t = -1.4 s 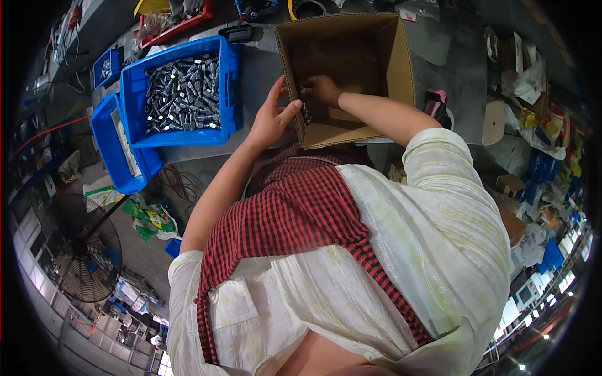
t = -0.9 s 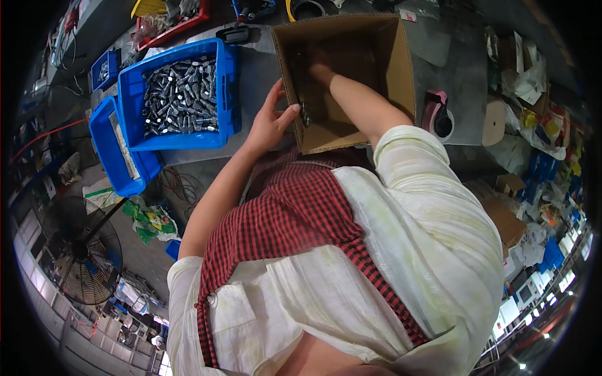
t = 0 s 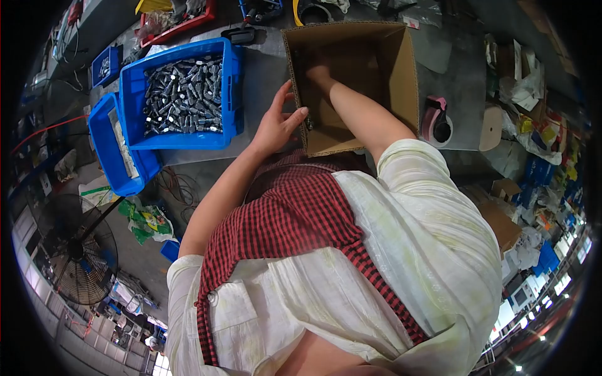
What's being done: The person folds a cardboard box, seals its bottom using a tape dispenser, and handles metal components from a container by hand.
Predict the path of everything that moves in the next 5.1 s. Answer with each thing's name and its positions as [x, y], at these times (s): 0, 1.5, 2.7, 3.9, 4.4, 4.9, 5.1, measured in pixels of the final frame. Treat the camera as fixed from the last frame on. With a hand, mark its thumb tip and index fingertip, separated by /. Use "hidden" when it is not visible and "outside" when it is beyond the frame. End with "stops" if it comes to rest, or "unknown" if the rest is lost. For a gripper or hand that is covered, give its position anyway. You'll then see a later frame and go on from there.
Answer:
right hand: [300, 58]/[298, 50] [306, 104]/[310, 93] [301, 81]/[300, 76] [313, 101]/[313, 95] [311, 120]/[306, 118] [309, 93]/[307, 91] [308, 89]/[307, 92]

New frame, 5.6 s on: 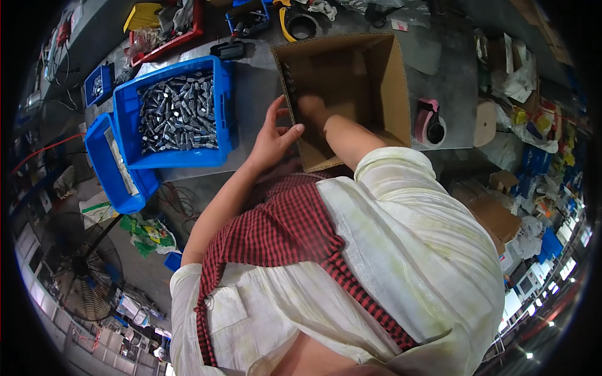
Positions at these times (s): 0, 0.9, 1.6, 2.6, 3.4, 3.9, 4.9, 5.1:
silver metal bolt: hidden hidden hidden hidden hidden [136, 126] [117, 166] [120, 168]
left hand: [302, 128]/[281, 98] [300, 128]/[279, 98] [288, 133]/[268, 109] [152, 124]/[142, 113] [153, 122]/[150, 113] [134, 127]/[138, 122] [116, 173]/[122, 172] [117, 175]/[123, 173]
right hand: [297, 101]/[297, 100] [294, 104]/[294, 99] [295, 100]/[299, 101] [170, 172]/[170, 166] [159, 169]/[161, 163] [147, 164]/[150, 157] [114, 168]/[117, 162] [118, 168]/[121, 162]

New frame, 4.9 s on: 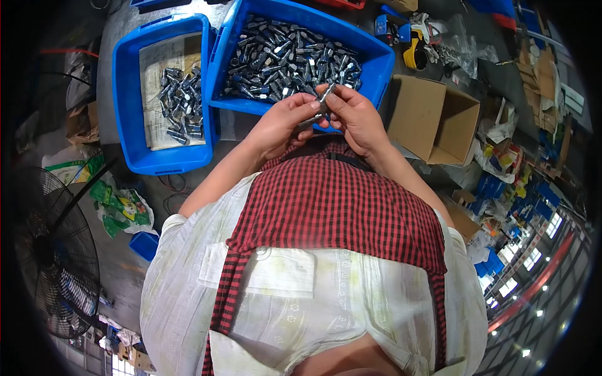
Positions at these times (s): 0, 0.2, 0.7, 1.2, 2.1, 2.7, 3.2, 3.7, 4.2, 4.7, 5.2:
silver metal bolt: [325, 95] [319, 99] [312, 99] [310, 104] [251, 91] [179, 103] hidden hidden hidden hidden hidden
silver metal bolt: [311, 119] [304, 125] [303, 125] hidden hidden hidden [291, 110] [305, 109] [304, 109] [307, 106] [331, 115]
left hand: [316, 101]/[321, 107] [313, 106]/[315, 107] [310, 107]/[304, 111] [314, 114]/[307, 113] [249, 96]/[255, 97] [183, 99]/[179, 100] [286, 98]/[296, 83] [291, 108]/[303, 105] [297, 114]/[301, 107] [305, 117]/[301, 101] [256, 67]/[253, 58]
right hand: [329, 95]/[318, 88] [324, 98]/[314, 91] [318, 98]/[306, 93] [318, 99]/[305, 94] [315, 104]/[305, 96] [315, 99]/[305, 96] [301, 109]/[295, 99] [316, 101]/[307, 93] [314, 101]/[304, 94] [312, 103]/[302, 98] [329, 91]/[324, 102]

